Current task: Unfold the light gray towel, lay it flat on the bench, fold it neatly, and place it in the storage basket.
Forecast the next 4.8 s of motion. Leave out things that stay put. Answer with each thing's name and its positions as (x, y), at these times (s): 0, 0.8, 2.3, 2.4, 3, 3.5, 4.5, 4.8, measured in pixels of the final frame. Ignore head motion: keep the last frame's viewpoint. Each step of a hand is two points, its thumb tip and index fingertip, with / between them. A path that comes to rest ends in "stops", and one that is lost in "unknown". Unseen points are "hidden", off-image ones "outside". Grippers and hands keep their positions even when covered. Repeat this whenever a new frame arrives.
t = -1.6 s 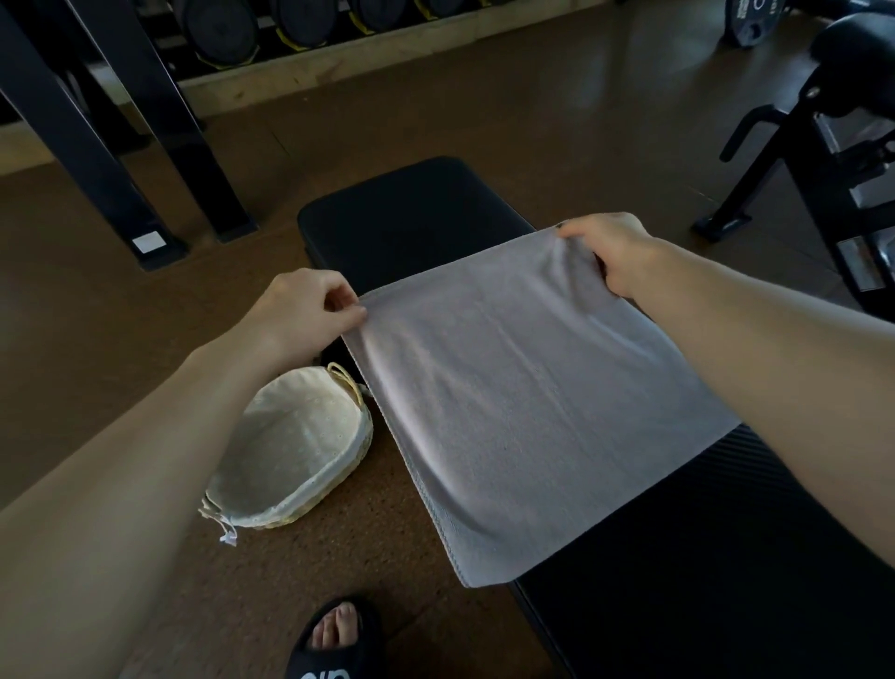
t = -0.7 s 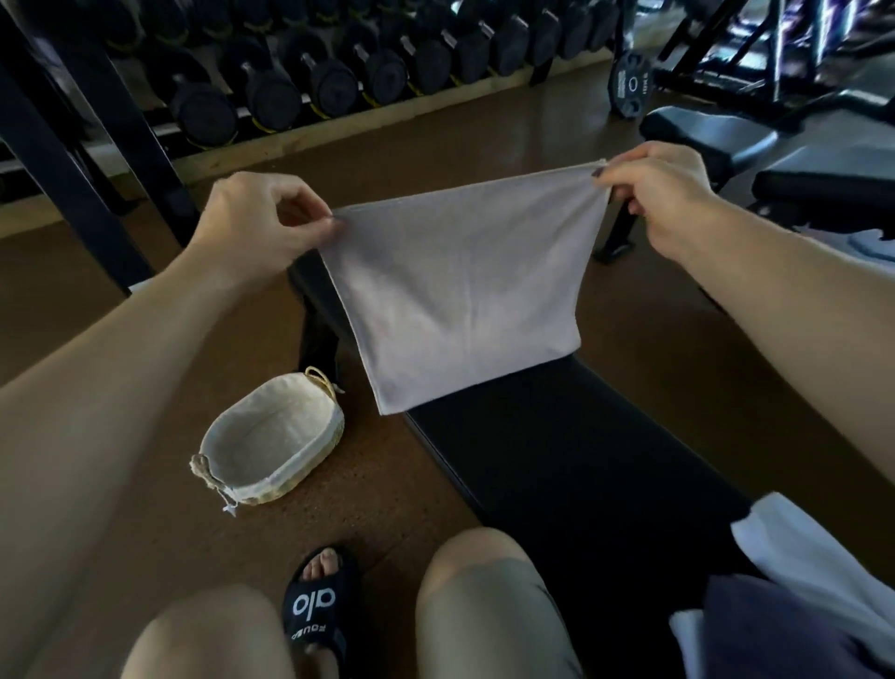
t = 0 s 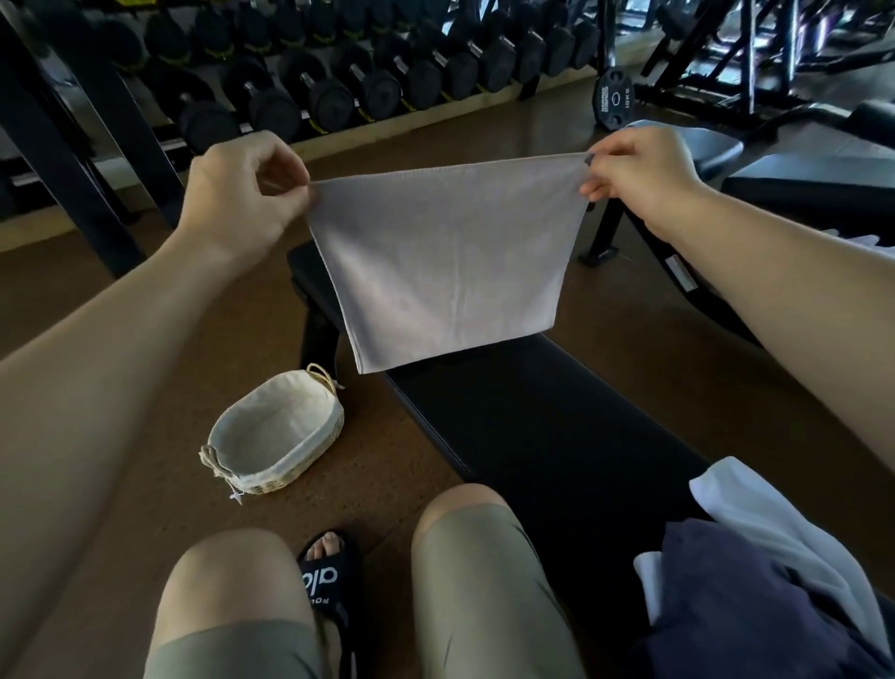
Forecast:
light gray towel: (452, 262) (448, 263) (459, 376) (459, 380) (463, 387) (466, 383) (485, 379) (484, 386)
left hand: (309, 184)/(307, 177) (295, 191)/(315, 184) (343, 435)/(347, 437) (355, 427)/(351, 436) (348, 444)/(353, 442) (386, 409)/(385, 412) (413, 335)/(447, 305) (410, 326)/(421, 302)
right hand: (595, 166)/(583, 165) (590, 154)/(578, 152) (563, 454)/(557, 453) (554, 450)/(552, 456) (563, 467)/(562, 462) (502, 443)/(498, 415) (498, 398)/(498, 395) (502, 408)/(500, 402)

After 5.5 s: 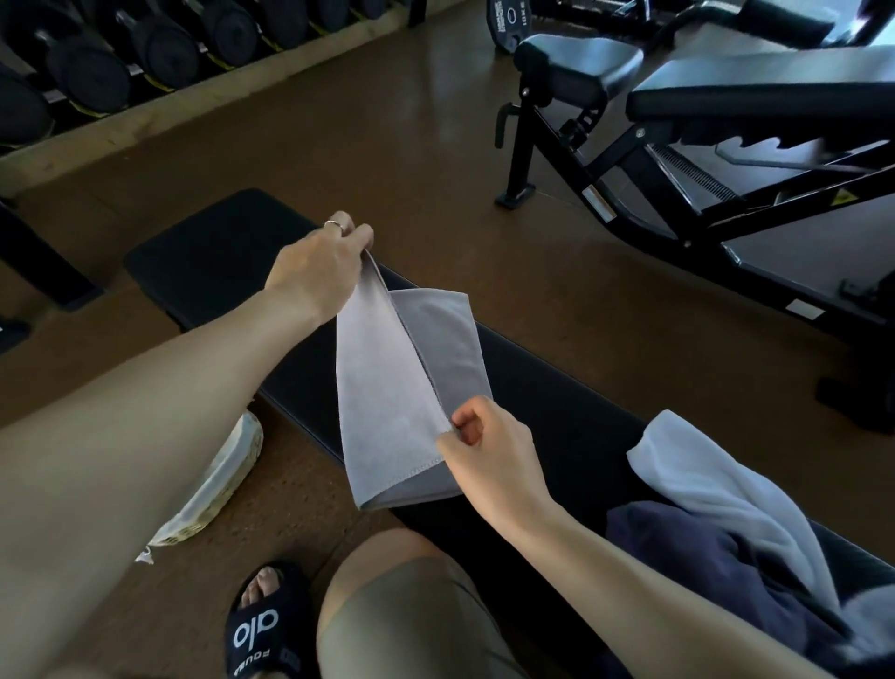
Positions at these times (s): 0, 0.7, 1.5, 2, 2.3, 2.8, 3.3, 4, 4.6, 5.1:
light gray towel: (406, 389) (433, 407) (417, 400) (415, 402) (414, 402) (415, 397) (413, 397) (400, 401) (399, 400) (401, 386)
left hand: (349, 251)/(356, 248) (430, 294)/(435, 264) (300, 370)/(296, 377) (314, 348)/(303, 345) (343, 319)/(328, 323) (327, 309)/(320, 325) (322, 306)/(309, 326) (277, 372)/(273, 386) (275, 383)/(269, 376) (380, 408)/(387, 363)
right hand: (449, 434)/(450, 430) (495, 479)/(505, 475) (544, 385)/(532, 388) (532, 379)/(535, 360) (531, 373)/(529, 355) (532, 366)/(535, 351) (524, 363)/(538, 353) (504, 414)/(526, 405) (503, 427)/(519, 429) (395, 457)/(393, 400)

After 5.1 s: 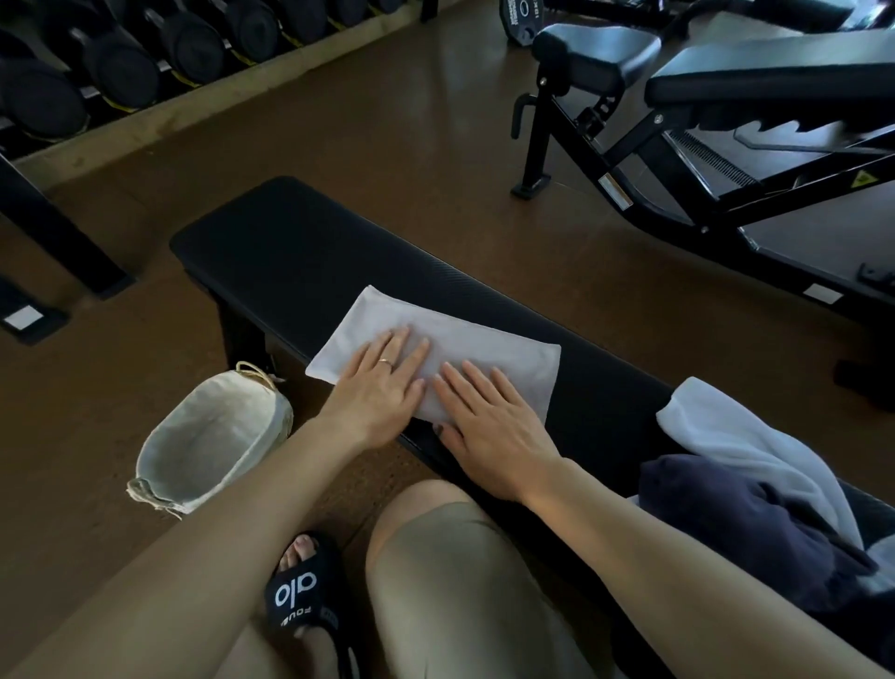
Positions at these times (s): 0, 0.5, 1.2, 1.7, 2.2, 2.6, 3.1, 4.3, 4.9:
light gray towel: (441, 353) (442, 353) (439, 352) (454, 343) (445, 332) (449, 342) (442, 341) (437, 342) (431, 334)
left hand: (421, 373)/(426, 332) (420, 368)/(425, 326) (366, 303)/(367, 299) (456, 340)/(456, 304) (474, 383)/(472, 332) (499, 413)/(482, 385) (517, 458)/(484, 386) (453, 394)/(444, 410) (441, 379)/(457, 363)
right hand: (438, 416)/(434, 365) (446, 421)/(443, 371) (450, 377)/(449, 337) (466, 375)/(458, 338) (497, 373)/(494, 331) (514, 360)/(534, 319) (515, 340)/(528, 301) (528, 351)/(520, 349) (500, 327)/(500, 326)

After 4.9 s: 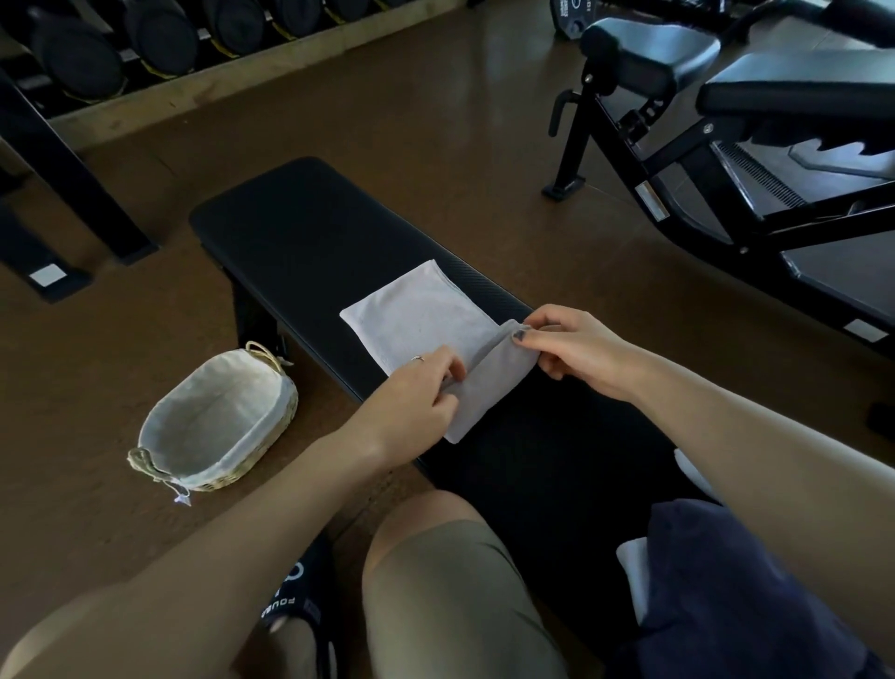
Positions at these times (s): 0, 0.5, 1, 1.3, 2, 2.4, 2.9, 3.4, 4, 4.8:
light gray towel: (442, 340) (446, 342) (442, 342) (445, 342) (443, 344) (437, 340) (439, 342) (441, 341) (433, 337) (424, 325)
left hand: (447, 389)/(467, 374) (504, 418)/(495, 397) (489, 423)/(491, 407) (484, 414)/(479, 415) (436, 369)/(433, 375) (414, 374)/(427, 371) (433, 387)/(438, 385) (434, 391)/(431, 377) (450, 411)/(453, 378) (382, 336)/(375, 326)
right hand: (516, 339)/(516, 337) (551, 373)/(525, 351) (553, 373)/(542, 366) (542, 364)/(534, 360) (509, 325)/(515, 336) (500, 316)/(506, 325) (508, 326)/(514, 335) (502, 314)/(514, 341) (517, 371)/(488, 351) (466, 308)/(482, 305)

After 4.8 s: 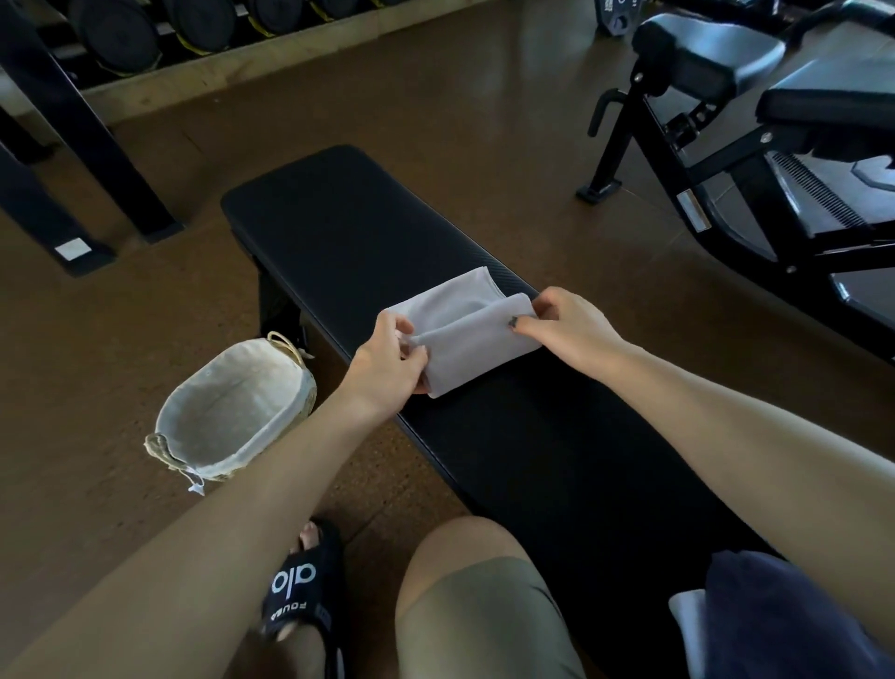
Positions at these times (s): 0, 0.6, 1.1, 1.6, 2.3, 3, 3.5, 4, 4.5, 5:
light gray towel: (464, 333) (457, 315) (458, 312) (428, 303) (350, 366) (234, 373) (263, 374) (266, 368) (272, 372) (271, 379)
left hand: (421, 343)/(413, 331) (440, 362)/(466, 337) (433, 347)/(432, 321) (392, 305)/(385, 310) (306, 359)/(305, 358) (217, 345)/(203, 336) (239, 358)/(239, 350) (254, 357)/(253, 358) (254, 363)/(251, 356) (244, 294)/(250, 300)
right hand: (510, 318)/(526, 316) (513, 326)/(497, 322) (508, 333)/(486, 301) (456, 276)/(473, 286) (385, 367)/(407, 346) (248, 394)/(274, 383) (274, 382)/(286, 378) (277, 378)/(285, 356) (280, 401)/(277, 357) (256, 336)/(258, 332)

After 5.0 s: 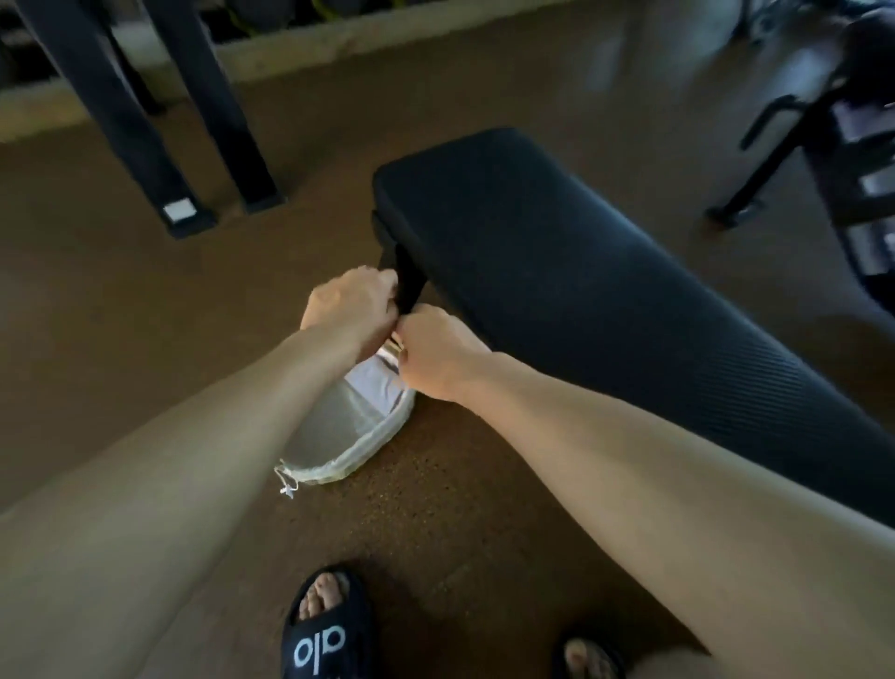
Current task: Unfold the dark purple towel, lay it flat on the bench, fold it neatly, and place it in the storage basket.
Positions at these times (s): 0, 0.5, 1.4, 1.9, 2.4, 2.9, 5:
dark purple towel: outside outside outside (874, 629) (880, 594) (824, 605) (776, 523)
left hand: (391, 294)/(394, 301) outside outside outside outside outside outside
right hand: (402, 345)/(399, 339) outside outside outside outside outside outside

